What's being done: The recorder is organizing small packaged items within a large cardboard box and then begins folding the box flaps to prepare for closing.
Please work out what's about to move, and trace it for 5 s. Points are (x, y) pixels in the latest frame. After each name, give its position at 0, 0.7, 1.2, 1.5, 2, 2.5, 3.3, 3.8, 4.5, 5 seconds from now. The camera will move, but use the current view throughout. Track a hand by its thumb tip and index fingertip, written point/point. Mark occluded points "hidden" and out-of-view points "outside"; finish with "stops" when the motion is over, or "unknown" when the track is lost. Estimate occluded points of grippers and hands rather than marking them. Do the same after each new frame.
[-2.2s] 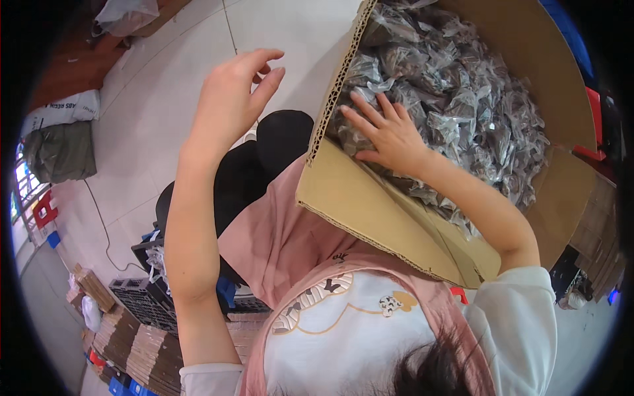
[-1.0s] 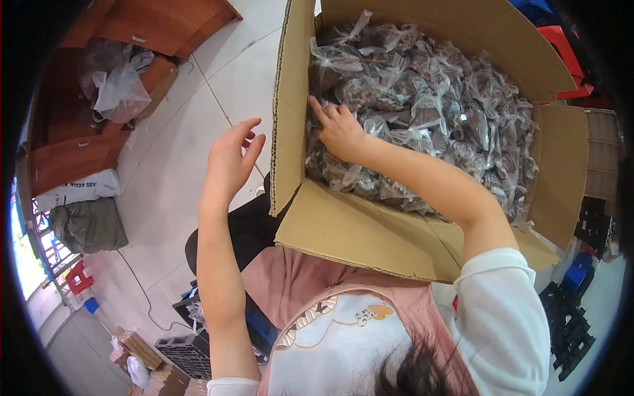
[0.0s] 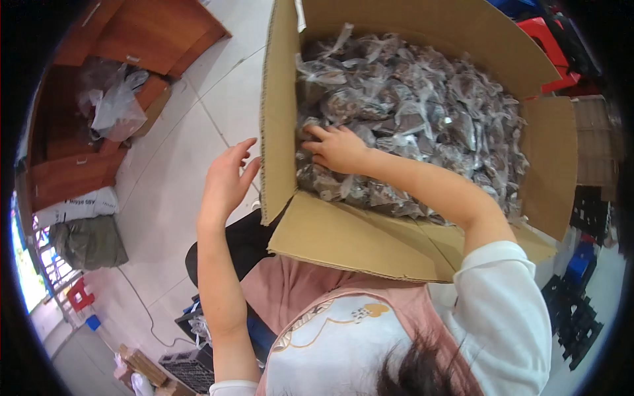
large cardboard box of bagged items: (408, 134) (408, 134) (434, 142) (419, 141) (419, 150) (427, 152) (420, 165) (417, 160) (412, 136) (416, 125)
left hand: (257, 162)/(253, 142) (232, 117)/(249, 101) (358, 162)/(367, 126) (351, 161)/(361, 130) (285, 200)/(314, 180) (303, 195)/(300, 175) (295, 208)/(297, 188) (294, 173)/(266, 161) (399, 167)/(395, 127) (475, 192)/(467, 155)
right hand: (317, 161)/(307, 147) (392, 127)/(395, 107) (580, 187)/(582, 193) (498, 181)/(510, 167) (510, 196)/(506, 171) (535, 169)/(531, 158) (539, 208)/(524, 204) (528, 225)/(543, 218) (503, 172)/(516, 163) (510, 170)/(522, 162)

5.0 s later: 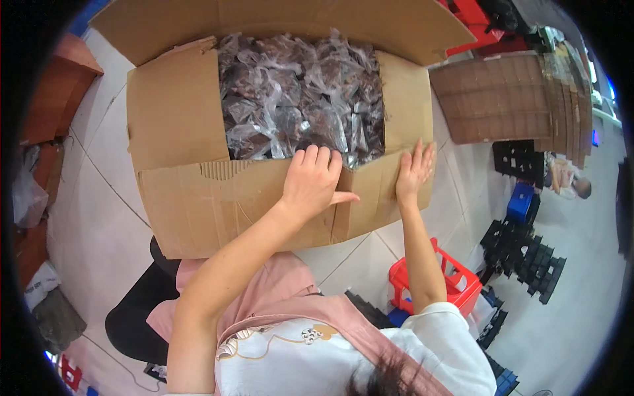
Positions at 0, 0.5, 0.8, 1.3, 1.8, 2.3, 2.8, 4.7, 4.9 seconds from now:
large cardboard box of bagged items: (287, 124) (291, 123) (293, 121) (286, 119) (300, 137) (297, 141) (293, 136) (312, 143) (309, 155)
left hand: (354, 200)/(336, 160) (338, 185)/(306, 162) (335, 170)/(313, 132) outside (294, 125)/(285, 89) (322, 62)/(315, 25) (330, 62)/(309, 23) (316, 49)/(280, 38) (326, 60)/(289, 43)
right hand: (407, 154)/(423, 141) (357, 166)/(401, 147) (350, 159)/(391, 139) (347, 154)/(388, 135) (347, 160)/(386, 137) unknown

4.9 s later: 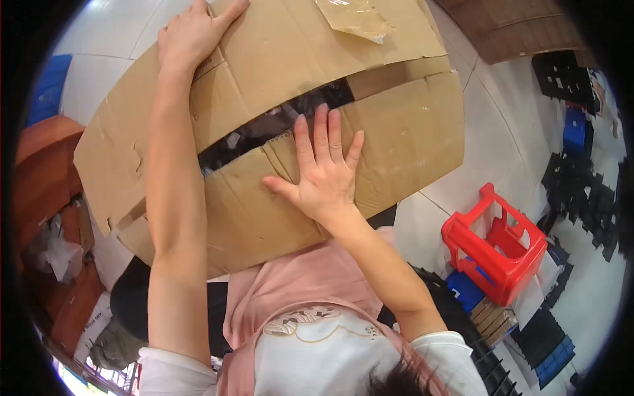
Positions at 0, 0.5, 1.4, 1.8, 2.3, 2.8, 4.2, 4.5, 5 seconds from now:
large cardboard box of bagged items: (269, 129) (285, 98) (324, 73) (331, 69) (334, 74) (328, 76) (320, 85) (323, 78) (322, 80)
left hand: (243, 9)/(203, 17) outside/(221, 4) (241, 1)/(207, 7) (238, 1)/(204, 6) (235, 5)/(205, 7) (234, 4)/(203, 7) (232, 2)/(199, 4) (237, 1)/outside (238, 0)/outside
right hand: (264, 181)/(304, 117) (275, 142)/(341, 88) (266, 130)/(319, 82) (267, 130)/(314, 83) (268, 133)/(314, 83) unknown

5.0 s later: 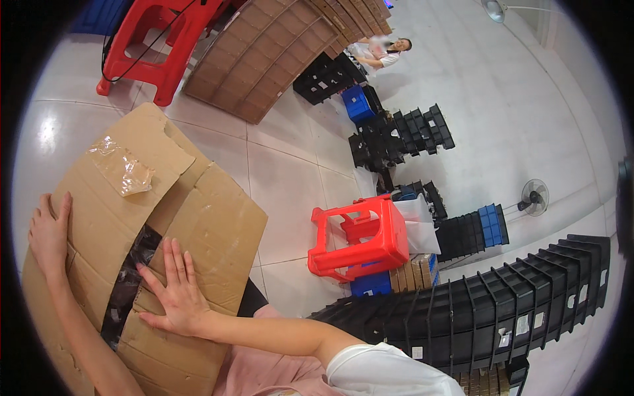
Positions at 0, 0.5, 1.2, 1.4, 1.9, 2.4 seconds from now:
large cardboard box of bagged items: (144, 247) (142, 245) (143, 246) (139, 251) (128, 246) (122, 247)

